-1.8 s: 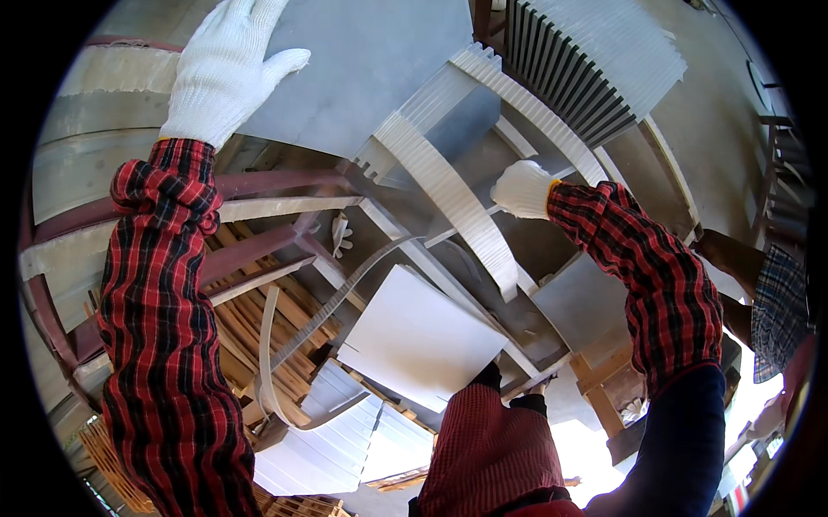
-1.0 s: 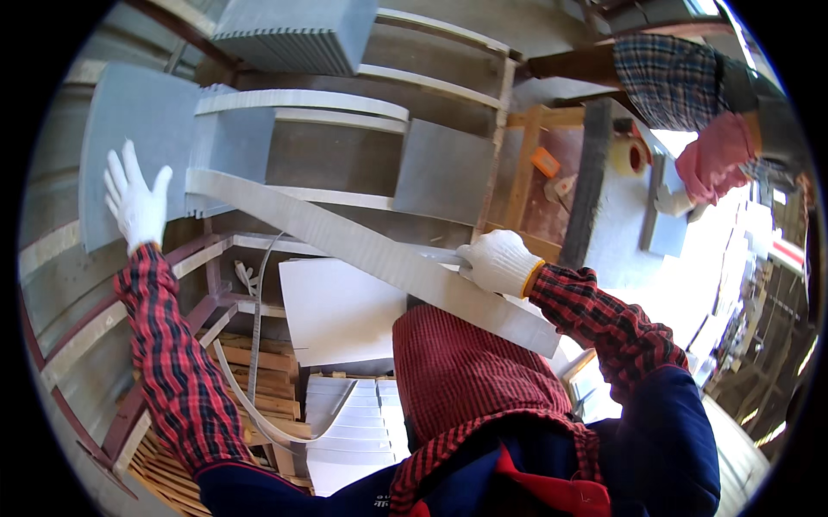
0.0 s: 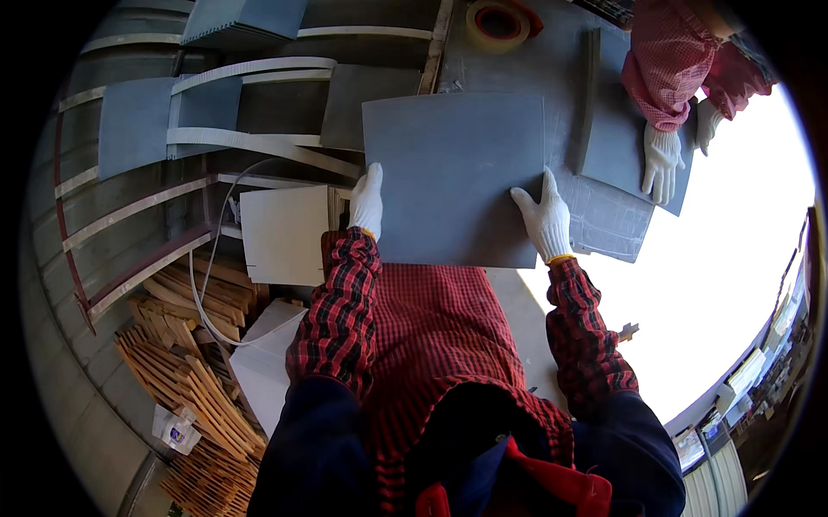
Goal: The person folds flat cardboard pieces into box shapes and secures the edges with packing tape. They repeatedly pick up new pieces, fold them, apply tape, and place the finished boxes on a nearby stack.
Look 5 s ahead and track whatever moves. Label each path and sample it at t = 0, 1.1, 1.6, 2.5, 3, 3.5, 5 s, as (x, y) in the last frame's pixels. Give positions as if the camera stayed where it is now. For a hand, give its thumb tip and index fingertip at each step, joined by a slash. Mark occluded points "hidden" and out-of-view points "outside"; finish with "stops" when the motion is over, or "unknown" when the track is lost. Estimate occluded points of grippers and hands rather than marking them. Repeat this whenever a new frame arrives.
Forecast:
grey square panel: (455, 181) (440, 177) (445, 179) (448, 181) (441, 169) (459, 232) (497, 229)
left hand: (373, 163)/(380, 172) (345, 164)/(385, 159) (365, 172)/(383, 168) (391, 175)/(380, 170) (388, 207)/(384, 206) (305, 221)/(349, 205) (360, 199)/(385, 187)
right hand: (515, 190)/(542, 172) (472, 141)/(495, 114) (481, 232)/(502, 204) (447, 289)/(439, 262) (513, 214)/(543, 198) (601, 236)/(585, 227) (546, 308)/(550, 298)

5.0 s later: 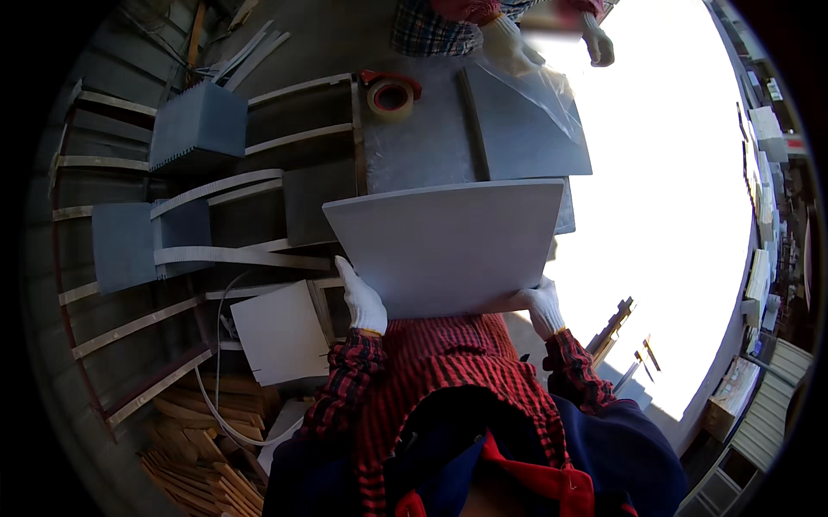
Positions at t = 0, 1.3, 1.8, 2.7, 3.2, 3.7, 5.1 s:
grey square panel: (446, 248) (519, 230) (522, 223) (552, 212) (556, 208) (536, 213) (592, 148)
left hand: (334, 257)/(351, 249) (391, 209)/(428, 231) (394, 206)/(435, 217) (396, 207)/(447, 230) (401, 200)/(448, 227) (384, 207)/(440, 212) (490, 177)/(484, 167)
right hand: (516, 296)/(516, 288) (545, 232)/(542, 232) (542, 219)/(537, 218) (552, 227)/(542, 216) (554, 230)/(543, 218) (546, 227)/(538, 219) (637, 181)/(623, 185)

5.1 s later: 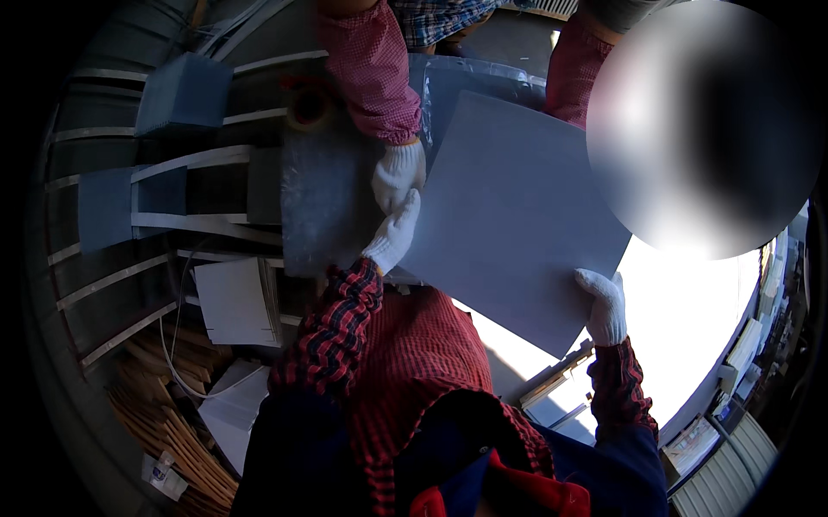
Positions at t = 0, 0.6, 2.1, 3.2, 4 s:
grey square panel: (515, 217) (477, 143) (468, 141) (460, 141) (460, 141)
left hand: (410, 208)/(413, 190) (386, 200)/(380, 186) (416, 203)/(391, 185) (212, 333)/(221, 326) (169, 258)/(166, 251)
right hand: (583, 270)/(567, 264) (550, 156)/(534, 157) (545, 172)/(558, 167) (289, 261)/(281, 254) (273, 254)/(267, 246)

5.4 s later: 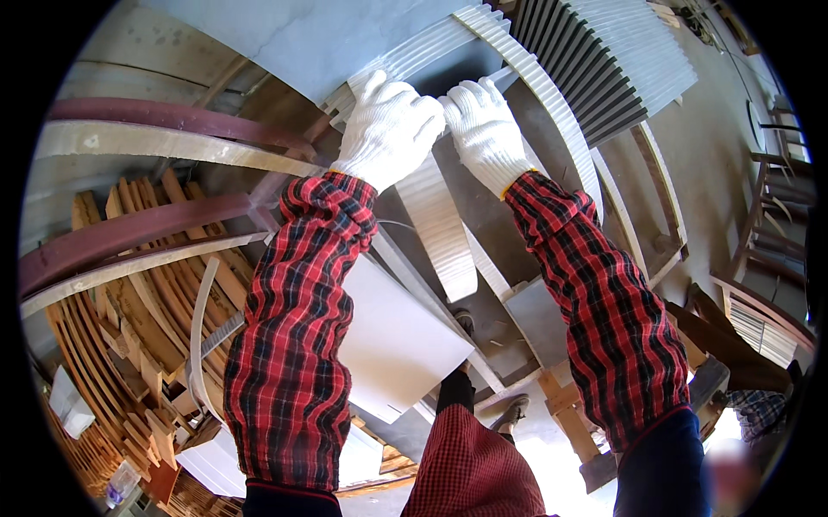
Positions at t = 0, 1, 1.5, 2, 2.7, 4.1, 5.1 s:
grey square panel: (472, 101) (536, 285) (631, 430) outside (584, 490) (581, 480) (585, 472)
long white foam strip: (430, 207) (467, 267) (476, 349) (460, 250) stops
left hand: (441, 123)/(436, 115) (474, 221)/(467, 213) (469, 216)/(466, 207) (544, 448)/(555, 425) (568, 486)/(547, 470) (569, 472)/(557, 457) (566, 469)/(547, 449)
right hand: (455, 124)/(442, 102) (556, 294)/(559, 291) (650, 443)/(658, 438) outside (603, 496)/(621, 483) (530, 516)/(551, 507) (622, 480)/(608, 469)

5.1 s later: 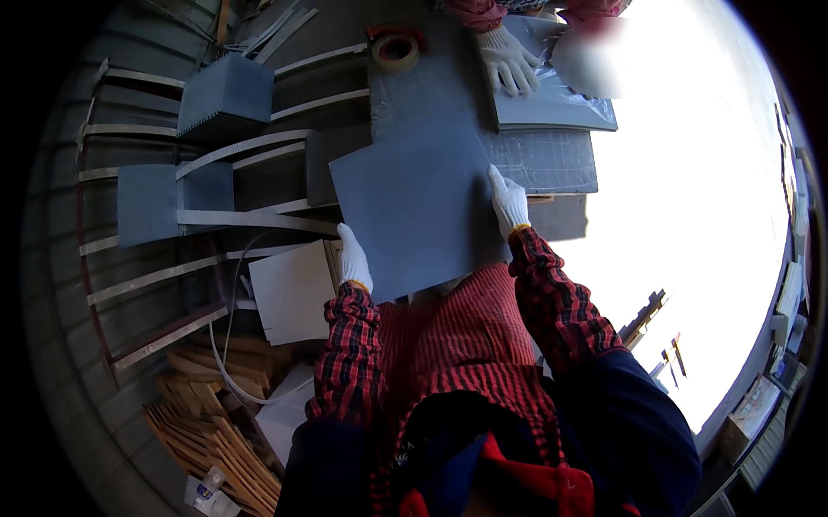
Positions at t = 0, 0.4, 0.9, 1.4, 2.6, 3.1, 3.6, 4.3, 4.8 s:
grey square panel: (417, 209) (444, 197) (567, 180) (568, 127) (540, 80) (541, 84) (552, 64) (515, 72) (530, 96)
stack of grey panels: (547, 93) (547, 93) (547, 93) (547, 93) (547, 93) (547, 93) (552, 65) (536, 67) (557, 92)
left hand: (339, 226)/(358, 234) (292, 249)/(293, 224) (455, 152)/(441, 129) (491, 98)/(494, 98) (506, 110)/(466, 98) (502, 113)/(467, 95) (501, 110)/(478, 91) (546, 21)/(557, 11) (571, 49)/(572, 47)
right hand: (495, 166)/(492, 180) (591, 148)/(561, 141) (673, 121)/(644, 105) (679, 145)/(650, 131) (617, 109)/(613, 110) (606, 108)/(590, 114) (617, 82)/(615, 86) (518, 66)/(561, 63) (598, 127)/(575, 98)

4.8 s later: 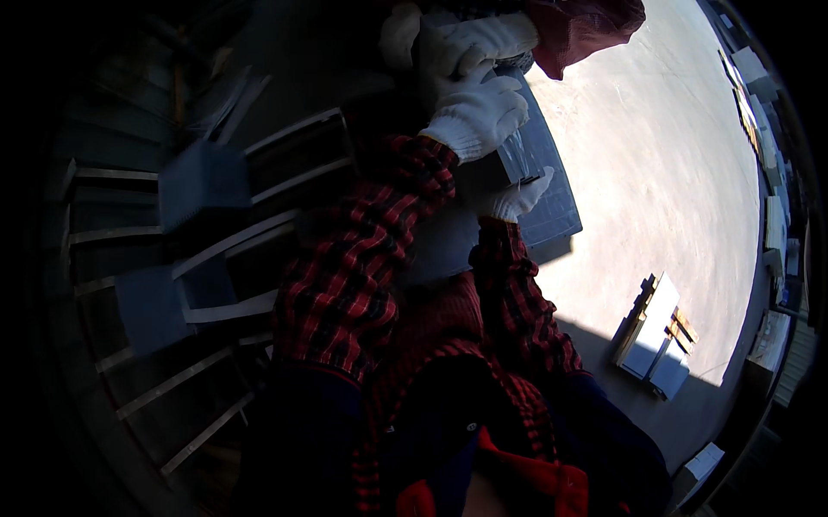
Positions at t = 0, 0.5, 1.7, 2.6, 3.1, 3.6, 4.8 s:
grey square panel: (489, 162) (505, 151) (447, 166) (447, 166) (447, 166) (447, 166) hidden
stack of grey panels: (511, 153) (513, 150) (460, 114) stops
white slotted cardboard sheet: (319, 370) (319, 370) (319, 370) (318, 376) (326, 379) (389, 452) (593, 234)
left hand: (516, 119)/(516, 113) (516, 97)/(511, 91) (435, 392)/(437, 382) (364, 378)/(371, 391) (374, 396)/(385, 399) (418, 459)/(404, 447) (445, 236)/(410, 213)
right hand: (551, 173)/(528, 150) (542, 152)/(541, 108) (462, 192)/(454, 162) (329, 325)/(322, 306) (336, 321)/(330, 307) (453, 369)/(427, 351) (653, 154)/(636, 122)

